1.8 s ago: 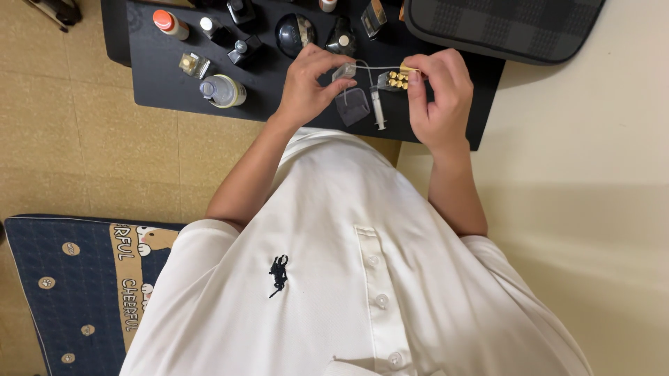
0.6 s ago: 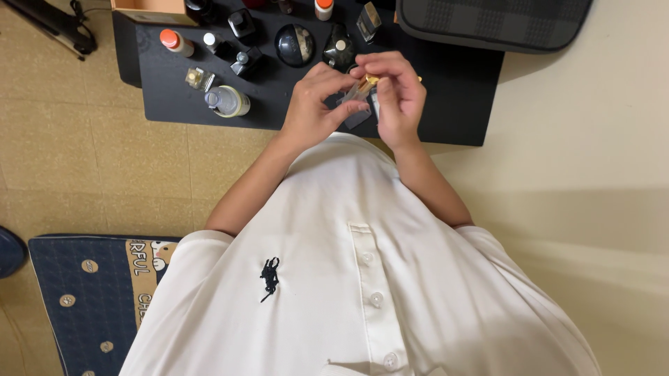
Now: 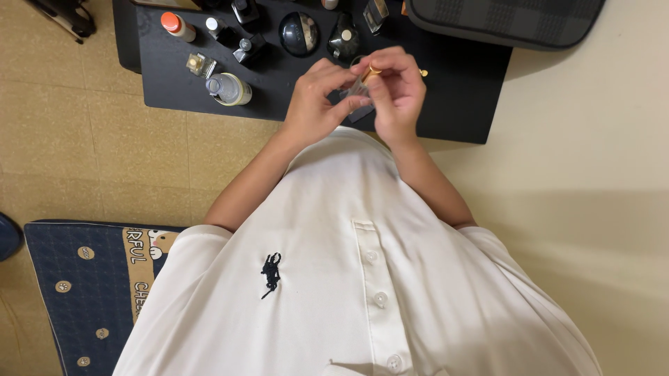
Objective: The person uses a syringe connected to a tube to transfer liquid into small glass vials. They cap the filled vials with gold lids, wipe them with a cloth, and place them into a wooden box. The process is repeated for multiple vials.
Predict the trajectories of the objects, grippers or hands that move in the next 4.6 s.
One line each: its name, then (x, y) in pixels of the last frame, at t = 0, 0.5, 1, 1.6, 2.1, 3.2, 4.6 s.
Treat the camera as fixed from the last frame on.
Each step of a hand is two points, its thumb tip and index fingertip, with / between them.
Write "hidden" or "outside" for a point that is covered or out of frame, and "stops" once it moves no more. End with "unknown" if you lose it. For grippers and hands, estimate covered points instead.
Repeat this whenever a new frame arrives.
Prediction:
slim clear glass vial: (358, 88) (344, 93) (335, 92) (339, 86) (336, 64) (330, 75) (339, 76)
gold spray cap with dip tube: (372, 73) (354, 73) (358, 70) (360, 63) hidden (323, 53) (370, 67)
small grey cloth: (361, 112) (361, 112) (361, 112) (361, 112) (361, 112) (361, 112) (386, 114)
left hand: (366, 103)/(358, 81) (350, 107)/(344, 88) (350, 101)/(344, 81) (354, 97)/(347, 67) (338, 71)/(336, 32) (323, 75)/(337, 77) (320, 81)/(313, 80)
right hand: (370, 77)/(375, 67) (346, 82)/(358, 74) (349, 74)/(367, 66) (360, 61)/(369, 51) (349, 70)/(337, 67) (325, 86)/(327, 58) (387, 136)/(386, 124)

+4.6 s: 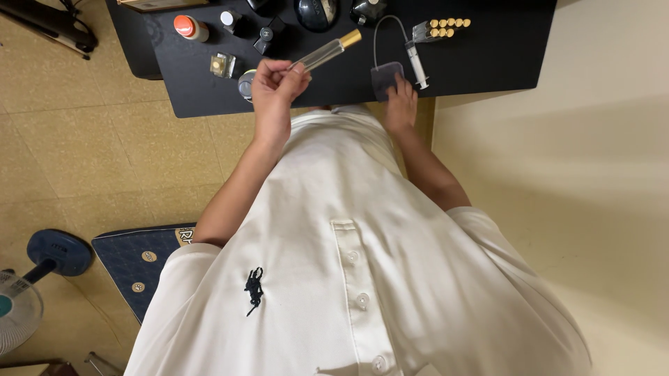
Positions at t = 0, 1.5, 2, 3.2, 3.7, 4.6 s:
slim clear glass vial: (317, 56) (299, 55) (295, 56) (316, 71) hidden hidden
gold spray cap with dip tube: (350, 39) hidden hidden hidden (345, 6) hidden
small grey cloth: (386, 79) (319, 20) (314, 13) (319, 5) (320, 15) (316, 61)
left hand: (296, 66)/(289, 66) (296, 66)/(293, 53) (295, 63)/(290, 53) (303, 65)/(306, 58) (295, 68)/(283, 51) (306, 74)/(304, 63)
right hand: (390, 103)/(387, 90) (318, 74)/(324, 6) (302, 102)/(299, 35) (317, 83)/(321, 18) (296, 103)/(301, 38) (302, 76)/(312, 51)

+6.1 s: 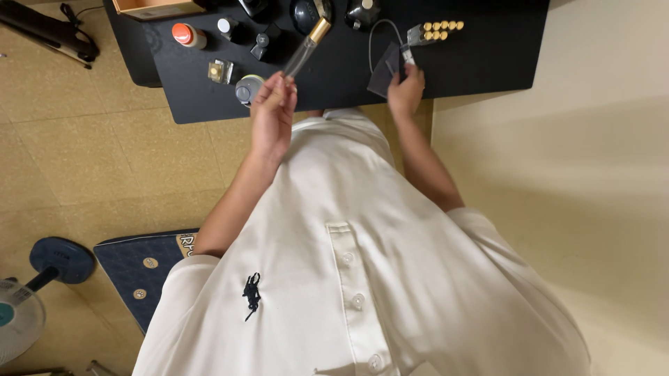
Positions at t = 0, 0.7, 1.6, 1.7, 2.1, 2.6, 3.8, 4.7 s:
slim clear glass vial: (299, 59) (222, 78) outside outside outside outside hidden hidden
gold spray cap with dip tube: (320, 30) (209, 40) outside outside outside outside hidden hidden
small grey cloth: (385, 71) (343, 81) stops
left hand: (278, 81)/(282, 74) (252, 107)/(241, 101) (183, 208)/(183, 207) (187, 207)/(188, 207) (168, 189)/(171, 186) (169, 195)/(174, 192) (184, 184)/(187, 182) (244, 160)/(246, 155)
right hand: (398, 73)/(406, 64) (237, 84)/(233, 69) outside outside outside outside outside (389, 81)/(394, 69)

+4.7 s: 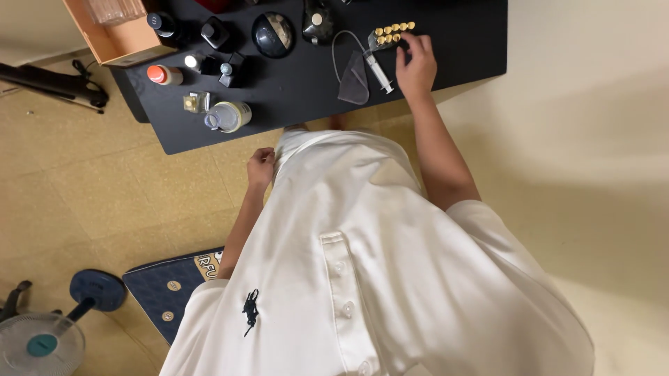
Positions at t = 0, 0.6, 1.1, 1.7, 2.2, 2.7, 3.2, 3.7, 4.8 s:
slim clear glass vial: (393, 45) (389, 54) (348, 80) (301, 96) (303, 90) (302, 93) (307, 92) (301, 93) (295, 96)
gold spray cap with dip tube: (398, 38) (398, 50) (364, 60) (299, 82) (298, 75) (296, 79) (299, 80) (293, 80) (280, 83)
left hand: (270, 153)/(271, 149) (268, 151)/(269, 148) (311, 106)/(303, 80) (303, 103)/(310, 103) (302, 100)/(313, 104) (301, 101)/(314, 100) (306, 101)/(315, 104) (301, 98)/(313, 96) (305, 97)/(304, 84)
right hand: (399, 48)/(402, 35) (396, 52)/(402, 49) (366, 55)/(369, 48) (301, 86)/(300, 74) (301, 80)/(299, 61) (299, 85)/(291, 69) (299, 83)/(294, 61) (301, 78)/(292, 60) (291, 81)/(282, 55)

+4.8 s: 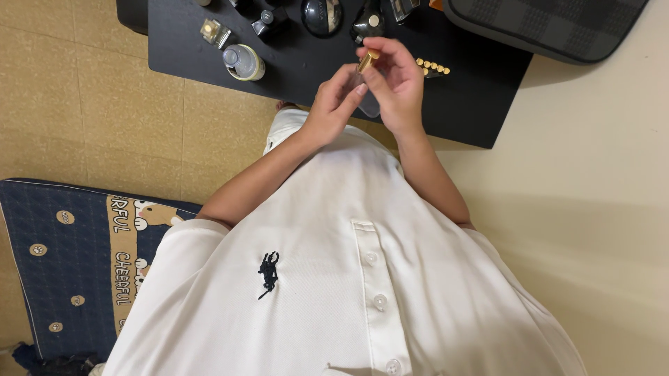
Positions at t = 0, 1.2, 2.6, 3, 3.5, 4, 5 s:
slim clear glass vial: (354, 81) (358, 80) (351, 69) (352, 68) (349, 67) (347, 66) hidden
gold spray cap with dip tube: (368, 62) (400, 63) (394, 76) (392, 72) (386, 75) (386, 75) hidden
plastic syringe with tube: (404, 106) (404, 106) (404, 106) (404, 106) (431, 81) (437, 80) (286, 9)
left hand: (364, 87)/(367, 75) (368, 86)/(369, 72) (353, 71)/(359, 61) (352, 73)/(357, 62) (348, 74)/(352, 56) (346, 74)/(346, 53) (366, 39)/(367, 7)
right hand: (368, 65)/(371, 39) (394, 69)/(399, 53) (388, 82)/(394, 82) (385, 76)/(392, 80) (414, 101)/(431, 99) (421, 99)/(432, 101) (376, 43)/(391, 26)

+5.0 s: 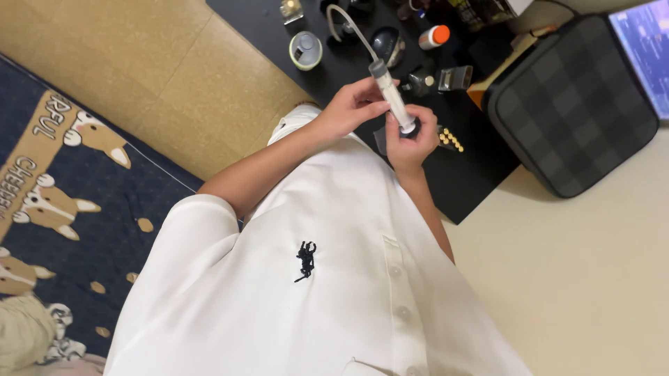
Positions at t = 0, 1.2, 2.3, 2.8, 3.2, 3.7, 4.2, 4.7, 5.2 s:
plastic syringe with tube: (392, 96) (386, 102) (389, 112) (374, 99) (376, 99) (377, 99) (374, 97) (372, 98) (375, 93)
left hand: (386, 106)/(397, 82) (391, 102)/(395, 89) (383, 90)/(396, 95) (376, 79)/(383, 82) (380, 85)/(386, 81) (382, 84)/(386, 86) (378, 85)/(383, 87) (378, 81)/(383, 88) (384, 87)/(392, 96)
right hand: (390, 112)/(408, 109) (387, 112)/(403, 108) (403, 111)/(416, 107) (391, 98)/(398, 97) (397, 105)/(402, 105) (403, 112)/(408, 112) (403, 114)/(408, 115) (403, 114)/(409, 114) (418, 97)/(414, 91)

